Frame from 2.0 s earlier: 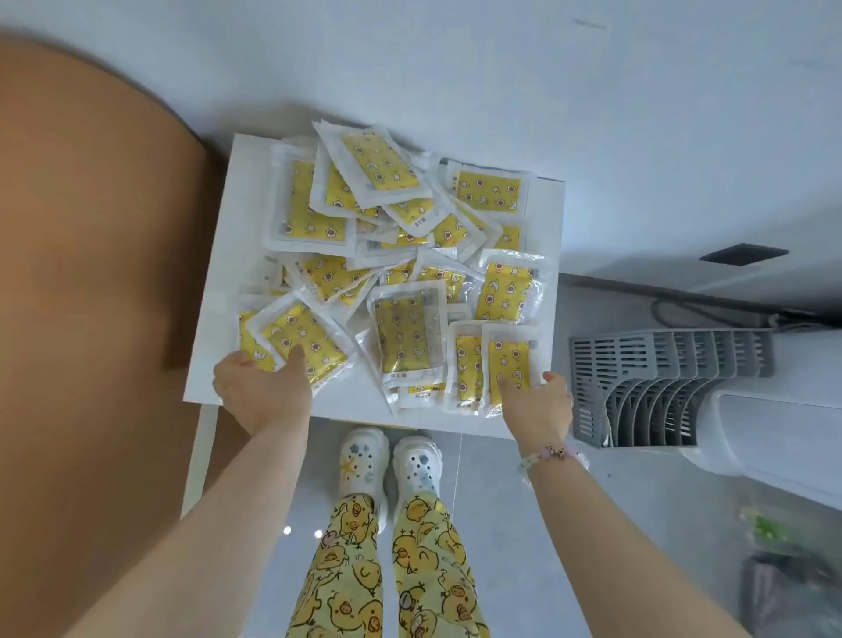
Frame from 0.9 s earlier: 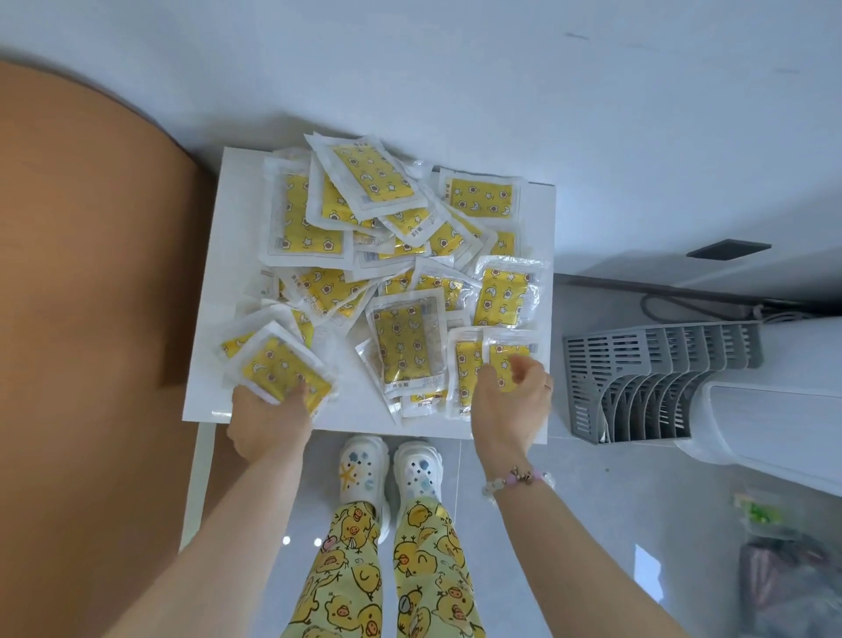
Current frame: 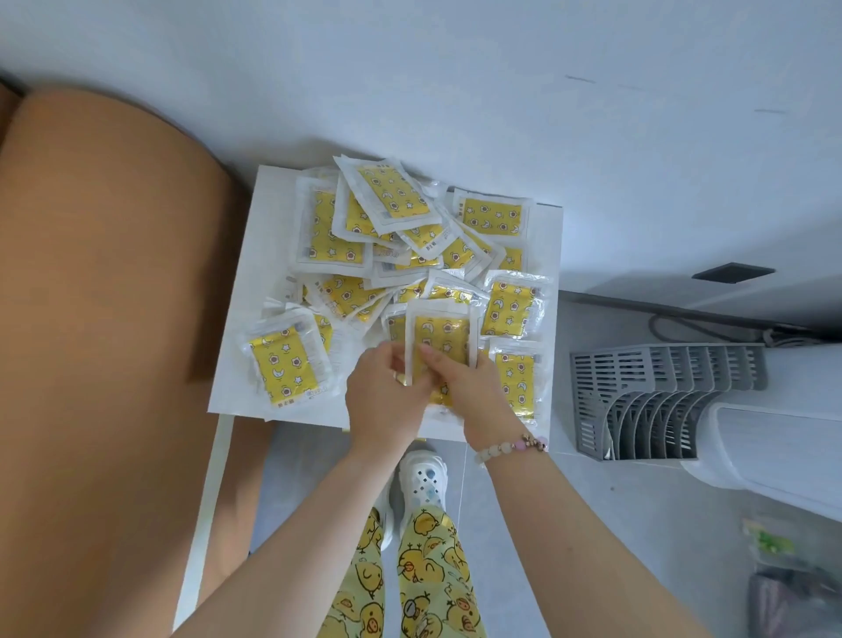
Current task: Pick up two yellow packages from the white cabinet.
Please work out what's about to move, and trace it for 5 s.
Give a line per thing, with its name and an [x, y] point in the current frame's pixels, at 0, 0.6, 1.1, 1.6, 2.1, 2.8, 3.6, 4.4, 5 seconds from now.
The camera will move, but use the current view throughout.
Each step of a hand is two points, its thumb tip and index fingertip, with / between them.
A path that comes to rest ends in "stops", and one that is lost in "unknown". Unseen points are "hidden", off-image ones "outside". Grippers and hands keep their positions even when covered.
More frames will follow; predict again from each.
yellow packages in clear wrappers: [441, 347] [455, 362] [442, 358] [442, 353] [490, 352] [506, 334] [507, 359] [497, 379] [553, 359]
yellow packages in clear wrappers: [397, 337] [397, 337] [397, 337] [397, 337] [397, 337] [397, 337] [397, 337] [428, 352] [474, 371]
left hand: [440, 358]/[421, 349] [286, 354]/[257, 375] [293, 338]/[270, 346] [437, 340]/[417, 362] [388, 189]/[340, 190] [349, 182]/[334, 176] [420, 329]/[409, 337] [435, 341]/[412, 344] [475, 348]/[440, 337]
right hand: [417, 348]/[423, 344] [436, 346]/[444, 344] [431, 331]/[434, 341] [436, 336]/[432, 344] [479, 334]/[478, 338] [495, 308]/[493, 315] [499, 336]/[497, 342] [487, 367]/[480, 359] [529, 344]/[518, 347]

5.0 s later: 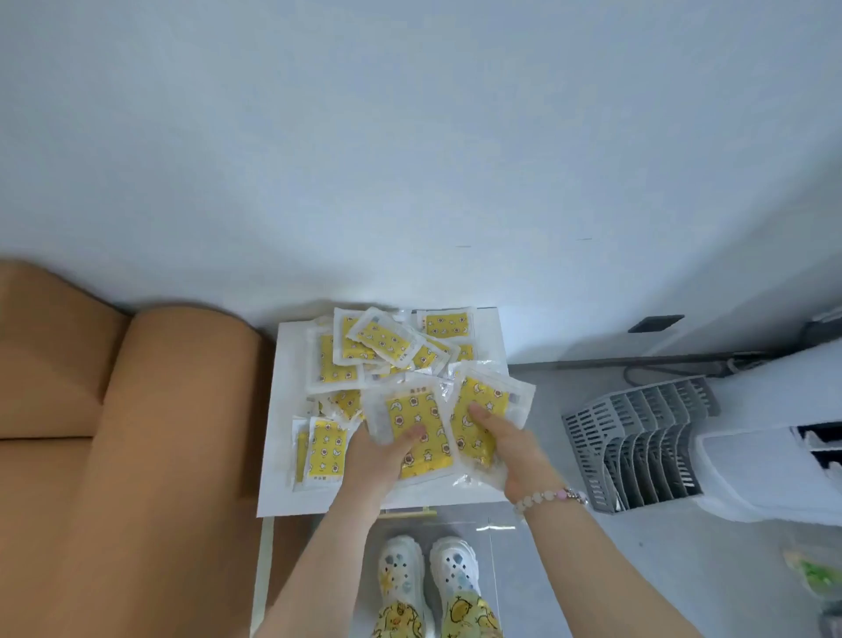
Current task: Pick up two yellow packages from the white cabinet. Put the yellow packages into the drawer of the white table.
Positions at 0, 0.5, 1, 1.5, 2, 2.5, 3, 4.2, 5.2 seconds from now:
yellow packages in clear wrappers: [480, 417] [565, 410] outside hidden hidden hidden hidden hidden hidden
yellow packages in clear wrappers: [417, 430] [461, 383] outside hidden hidden hidden hidden hidden hidden
left hand: [425, 419]/[407, 417] [478, 375]/[467, 374] outside unknown
right hand: [460, 410]/[461, 414] [542, 391]/[537, 398] outside unknown

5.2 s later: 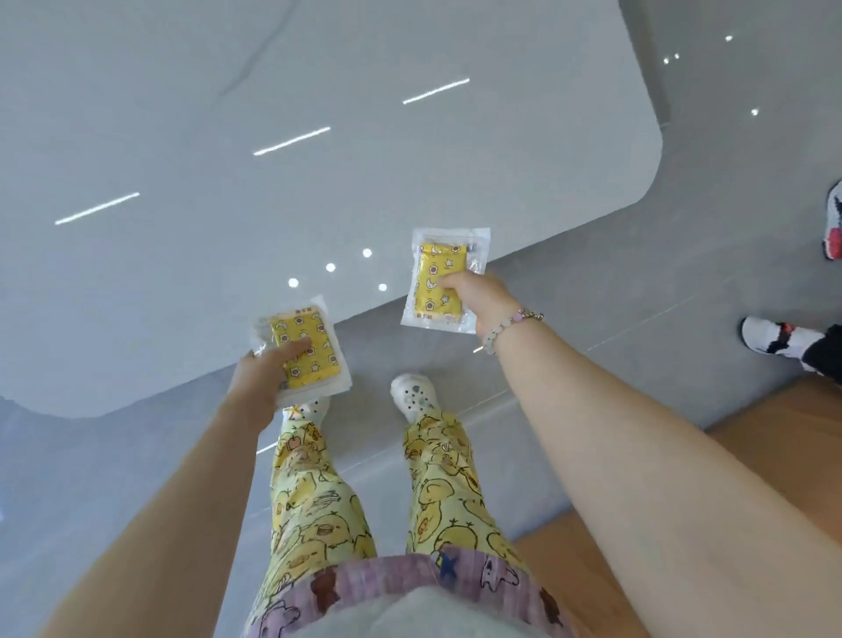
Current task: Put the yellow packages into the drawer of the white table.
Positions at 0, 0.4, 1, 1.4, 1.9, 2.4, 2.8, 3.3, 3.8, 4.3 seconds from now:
yellow packages in clear wrappers: [443, 279] [408, 252] [347, 254] [347, 259] [347, 259] [347, 259] [347, 259] [342, 266] [341, 264] [385, 375]
yellow packages in clear wrappers: [304, 350] [299, 368] [264, 346] [276, 342] [274, 347] [273, 357] [267, 365] [291, 383] [305, 373] [321, 390]
white drawer with wood-grain bottom: hidden hidden hidden hidden [399, 296] [414, 346] stops
left hand: [309, 339]/[298, 342] [303, 360]/[299, 359] [268, 338]/[264, 333] [282, 337]/[274, 326] [279, 343]/[273, 332] [276, 352]/[269, 340] [270, 361]/[264, 349] [294, 379]/[288, 370] [309, 368]/[300, 360] [324, 381]/[318, 378]
right hand: [435, 281]/[438, 282] [401, 258]/[411, 248] [348, 237]/[378, 218] [387, 347]/[396, 308] [378, 340]/[385, 305] [396, 401]/[417, 409] [407, 422]/[424, 416] [345, 244]/[350, 237] [328, 257]/[355, 259] [386, 379]/[393, 369]

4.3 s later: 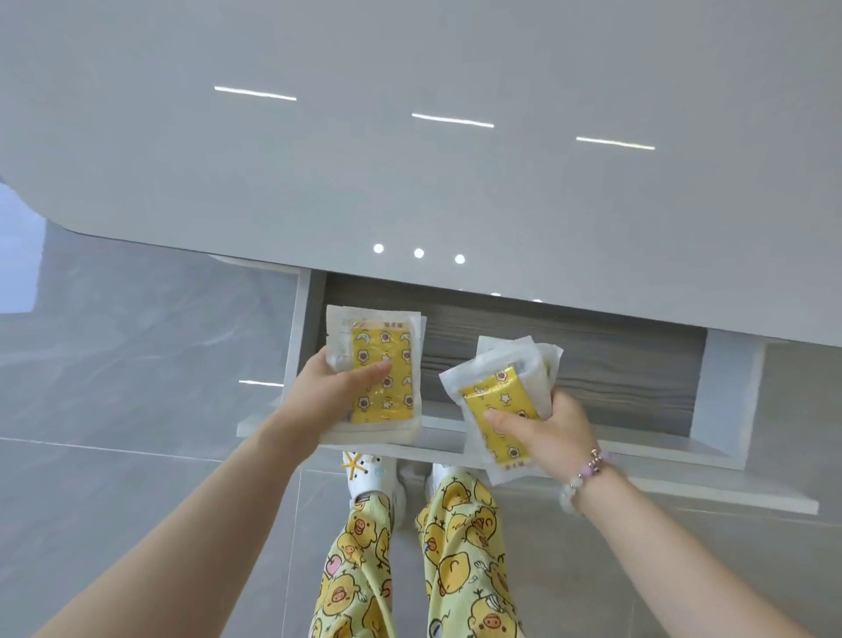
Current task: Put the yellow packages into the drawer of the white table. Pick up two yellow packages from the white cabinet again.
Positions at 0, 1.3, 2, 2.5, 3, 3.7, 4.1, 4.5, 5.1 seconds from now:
yellow packages in clear wrappers: [504, 414] [402, 313] [392, 304] [392, 304] hidden hidden hidden hidden hidden
yellow packages in clear wrappers: [379, 374] [371, 301] [352, 302] [352, 302] hidden hidden hidden hidden hidden
left hand: [391, 364]/[382, 354] [351, 295]/[334, 264] [292, 319]/[309, 296] unknown
right hand: [481, 414]/[496, 404] [421, 299]/[451, 291] unknown

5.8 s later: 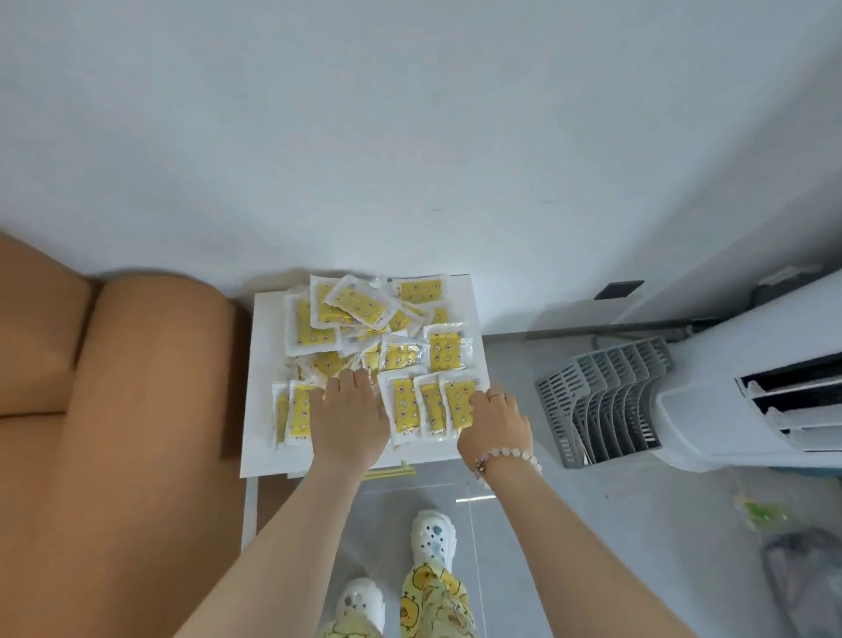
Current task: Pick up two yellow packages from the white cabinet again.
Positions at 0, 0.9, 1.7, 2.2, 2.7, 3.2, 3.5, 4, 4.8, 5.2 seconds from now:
yellow packages in clear wrappers: [460, 403] [460, 403] [494, 427] [508, 434] [506, 420] [454, 401] [445, 405] [447, 399] [466, 396] [462, 401]
left hand: [379, 393]/[362, 367] [425, 397]/[395, 386] [426, 402]/[412, 380] [441, 397]/[431, 369] [441, 395]/[438, 374] [455, 393]/[457, 374] [433, 393]/[443, 373] [425, 390]/[402, 370] [392, 394]/[395, 407] [356, 382]/[361, 403]
right hand: [473, 424]/[471, 399] [451, 405]/[492, 398] [477, 426]/[487, 429] [492, 433]/[496, 430] [512, 398]/[498, 399] [479, 361]/[439, 371] [425, 395]/[425, 398] [440, 387]/[431, 389] [456, 383]/[454, 389] [452, 387]/[454, 397]

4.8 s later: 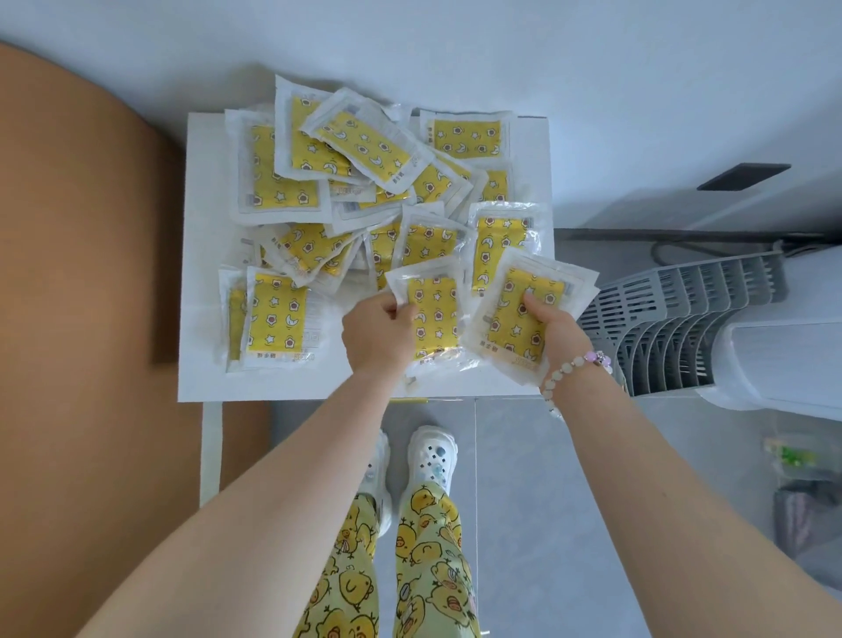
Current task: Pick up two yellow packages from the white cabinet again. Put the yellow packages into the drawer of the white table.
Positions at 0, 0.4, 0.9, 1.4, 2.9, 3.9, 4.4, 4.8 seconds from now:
yellow packages in clear wrappers: [525, 316] [516, 323] [477, 301] [542, 319] [498, 317] outside outside outside
yellow packages in clear wrappers: hidden [444, 322] [439, 319] [435, 316] [424, 312] outside outside outside
left hand: [410, 302]/[413, 324] [355, 281]/[362, 316] [448, 269]/[453, 276] [452, 313]/[382, 313] [452, 308]/[426, 288] outside outside unknown
right hand: [511, 294]/[506, 303] [504, 301]/[502, 314] [483, 274]/[459, 283] [538, 307]/[530, 309] [466, 301]/[468, 314] outside outside outside

